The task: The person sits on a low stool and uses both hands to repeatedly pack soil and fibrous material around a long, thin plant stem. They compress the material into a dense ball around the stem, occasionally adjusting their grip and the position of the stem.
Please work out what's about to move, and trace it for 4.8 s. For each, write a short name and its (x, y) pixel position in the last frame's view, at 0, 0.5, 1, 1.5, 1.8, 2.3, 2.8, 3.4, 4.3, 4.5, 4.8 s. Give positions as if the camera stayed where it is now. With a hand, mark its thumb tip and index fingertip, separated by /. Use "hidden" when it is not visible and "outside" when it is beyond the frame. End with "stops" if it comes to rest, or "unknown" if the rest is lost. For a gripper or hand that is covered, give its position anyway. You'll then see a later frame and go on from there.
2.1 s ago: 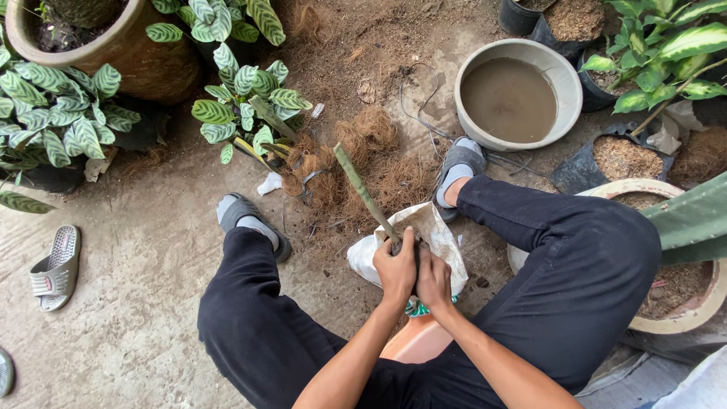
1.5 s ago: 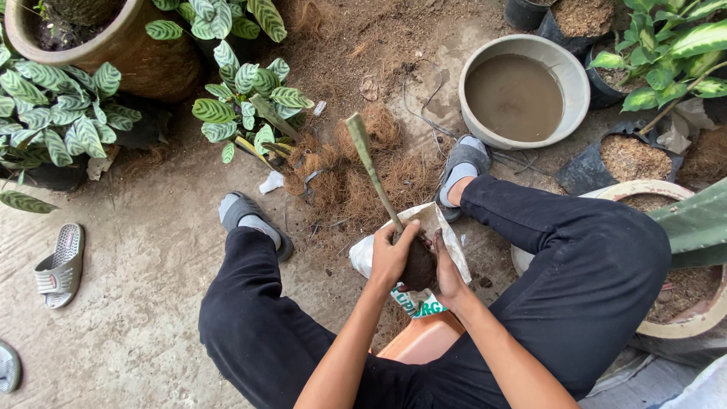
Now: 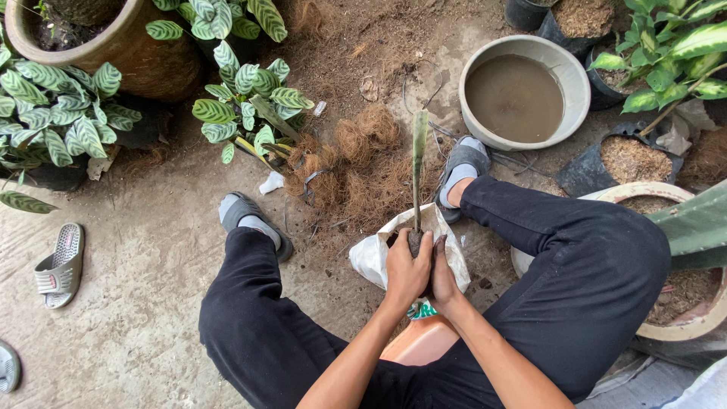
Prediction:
long-leaf plant cutting with soil ball: (416, 241) (406, 248) (409, 250) (401, 243) (417, 250) (403, 243) (406, 248) (411, 250) (403, 251) stops
left hand: (429, 234)/(419, 235) (411, 219)/(415, 235) (414, 216)/(418, 230) (407, 228)/(407, 231) (408, 220)/(414, 223) (408, 222)/(410, 229) (420, 223)/(412, 241) (423, 240)/(416, 249) (412, 237)/(414, 247) (412, 235)/(414, 245) (422, 237)/(416, 246)
right hand: (444, 241)/(409, 244) (414, 260)/(408, 242) (419, 258)/(406, 248) (423, 248)/(410, 249) (438, 236)/(411, 231) (427, 250)/(407, 246) (427, 243)/(406, 243) (435, 248)/(412, 247) (429, 247)/(407, 251) stops

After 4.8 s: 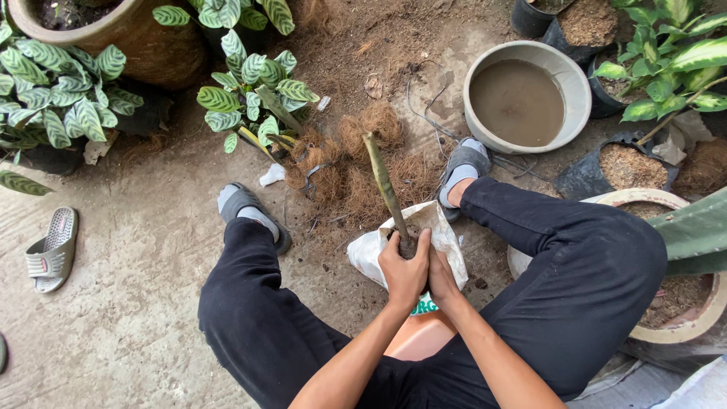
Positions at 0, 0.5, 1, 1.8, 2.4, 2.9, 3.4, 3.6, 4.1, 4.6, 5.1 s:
long-leaf plant cutting with soil ball: (408, 247) (410, 246) (409, 243) (405, 243) (415, 249) (409, 248) (415, 238) (414, 240) (411, 244) (415, 264) (423, 267)
left hand: (427, 232)/(419, 242) (423, 227)/(419, 241) (420, 229)/(413, 235) (411, 226)/(412, 234) (409, 225)/(411, 233) (399, 227)/(403, 241) (431, 235)/(412, 221) (424, 233)/(420, 239) (401, 226)/(410, 236) (400, 234)/(409, 238) (408, 238)/(417, 248)
right hand: (430, 238)/(406, 249) (436, 242)/(413, 248) (441, 241)/(424, 258) (425, 242)/(406, 244) (438, 238)/(415, 234) (423, 245)/(407, 254) (434, 233)/(411, 234) (434, 239)/(410, 239) (425, 242)/(410, 238) (439, 240)/(397, 248) (444, 241)/(408, 247)

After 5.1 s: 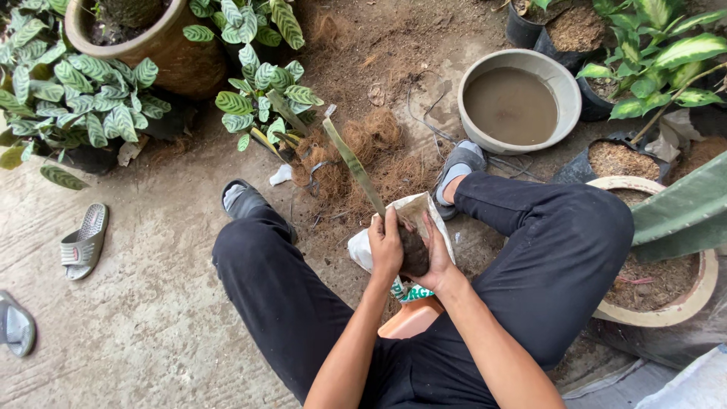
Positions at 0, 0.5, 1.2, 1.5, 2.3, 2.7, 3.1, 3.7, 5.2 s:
long-leaf plant cutting with soil ball: (406, 240) (403, 241) (405, 244) (406, 241) (399, 239) (392, 234) (404, 241) (396, 245) (398, 199)
left hand: (391, 210)/(400, 221) (391, 211)/(396, 216) (395, 210)/(404, 214) (392, 214)/(397, 217) (405, 221)/(400, 221) (397, 220)/(398, 219) (400, 220)/(401, 218) (391, 214)/(397, 221) (372, 169)/(394, 179)
right hand: (427, 216)/(393, 223) (418, 218)/(397, 226) (426, 219)/(400, 223) (421, 217)/(397, 223) (421, 223)/(399, 236) (412, 231)/(398, 242) (419, 225)/(402, 237) (403, 233)/(397, 256) (404, 176)/(395, 208)

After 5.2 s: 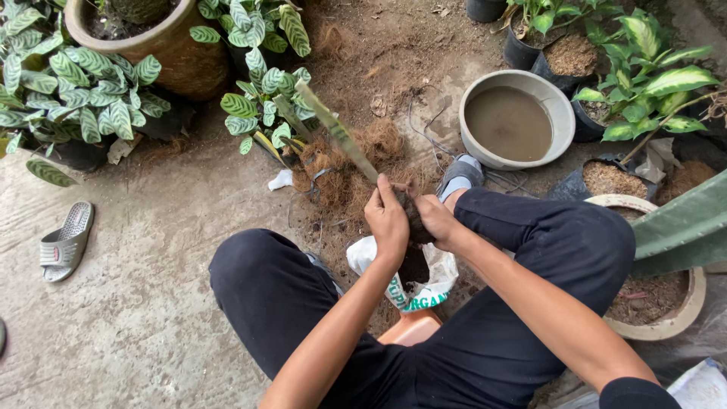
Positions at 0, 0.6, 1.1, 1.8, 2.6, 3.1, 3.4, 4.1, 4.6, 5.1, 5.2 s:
long-leaf plant cutting with soil ball: (404, 208) (398, 203) (391, 198) (391, 198) (398, 192) (393, 196) (399, 194) (391, 192) (398, 190) (402, 200) (403, 199)
left hand: (382, 177)/(403, 189) (388, 160)/(401, 180) (390, 161)/(394, 176) (381, 159)/(389, 172) (397, 154)/(392, 162) (385, 166)/(395, 179) (387, 159)/(394, 167) (400, 167)/(396, 171) (380, 151)/(393, 163) (392, 168)/(399, 169) (395, 166)/(405, 171)
right hand: (411, 186)/(400, 217) (412, 178)/(372, 206) (407, 191)/(387, 199) (399, 194)/(385, 208) (416, 183)/(390, 189) (397, 193)/(388, 189) (426, 175)/(399, 182) (411, 189)/(391, 187) (417, 173)/(382, 188) (413, 188)/(394, 191) (417, 184)/(397, 188)

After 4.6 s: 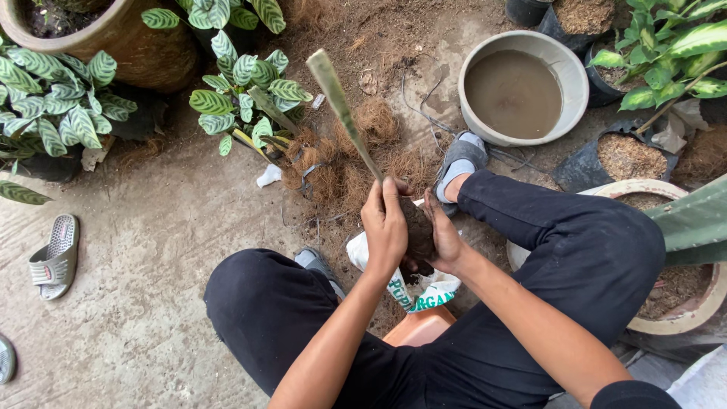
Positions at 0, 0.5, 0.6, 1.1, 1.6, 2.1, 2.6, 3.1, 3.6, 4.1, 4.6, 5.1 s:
left hand: (388, 178)/(403, 186) (403, 192)/(409, 188) (405, 190)/(417, 191) (409, 193)/(423, 192) (388, 182)/(405, 196) (381, 177)/(400, 190) (398, 179)/(413, 192) (403, 190)/(411, 185) (413, 199)/(411, 197) (420, 202)/(415, 197) (381, 184)/(381, 175) (378, 188)/(383, 185)
right hand: (430, 192)/(392, 212) (425, 200)/(403, 203) (428, 195)/(406, 199) (430, 199)/(411, 191) (427, 199)/(398, 208) (415, 209)/(405, 204) (439, 193)/(396, 195) (426, 197)/(401, 204) (432, 200)/(409, 207) (438, 206)/(406, 209) (430, 210)/(406, 201) (447, 220)/(413, 192)

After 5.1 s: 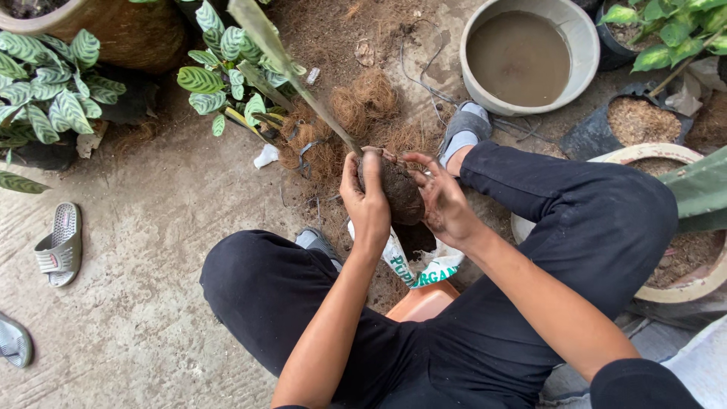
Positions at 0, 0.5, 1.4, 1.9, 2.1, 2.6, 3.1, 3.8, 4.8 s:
long-leaf plant cutting with soil ball: (393, 184) (396, 187) (409, 182) (397, 175) (401, 177) (393, 163) (382, 161) (380, 163) (378, 168)
left hand: (370, 156)/(376, 153) (397, 162)/(390, 157) (421, 168)/(409, 155) (338, 157)/(388, 137) (366, 152)/(395, 137) (422, 172)/(397, 137) (406, 165)/(382, 132) (381, 157)/(375, 133) (369, 159)/(372, 140)
right hand: (440, 186)/(407, 160) (423, 176)/(394, 174) (447, 161)/(407, 167) (406, 240)/(404, 233) (398, 231)/(399, 218) (385, 236)/(384, 213) (401, 240)/(397, 231) (406, 242)/(405, 238) (402, 244)/(407, 240)

